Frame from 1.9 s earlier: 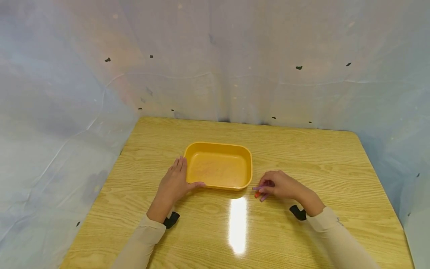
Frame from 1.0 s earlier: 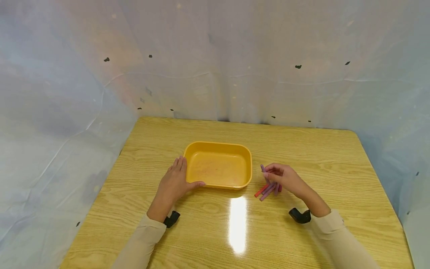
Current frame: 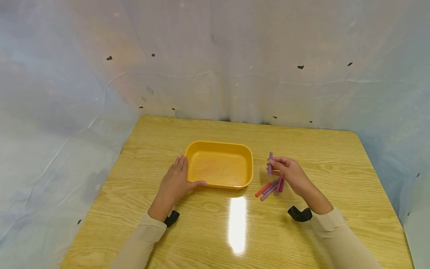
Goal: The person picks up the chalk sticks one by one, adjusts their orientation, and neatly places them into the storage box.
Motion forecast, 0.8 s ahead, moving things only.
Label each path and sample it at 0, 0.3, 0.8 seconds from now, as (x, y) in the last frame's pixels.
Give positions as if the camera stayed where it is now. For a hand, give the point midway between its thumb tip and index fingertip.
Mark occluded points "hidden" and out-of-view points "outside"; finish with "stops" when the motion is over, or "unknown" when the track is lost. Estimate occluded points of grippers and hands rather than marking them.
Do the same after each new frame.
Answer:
purple chalk stick: (270, 164) (267, 161) (258, 159)
right hand: (267, 162) (264, 160) (255, 157)

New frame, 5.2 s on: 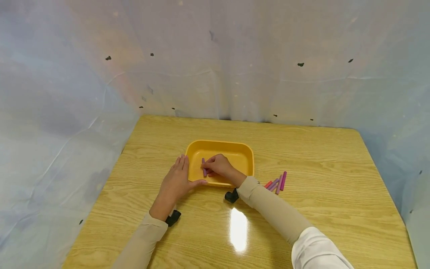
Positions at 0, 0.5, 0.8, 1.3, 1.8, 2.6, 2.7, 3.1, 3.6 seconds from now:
purple chalk stick: (204, 167) (204, 167) (204, 167) (204, 167) (193, 170) stops
right hand: (199, 167) (199, 168) (198, 168) (199, 168) (200, 167) (200, 167) (200, 167) (199, 165) (203, 158)

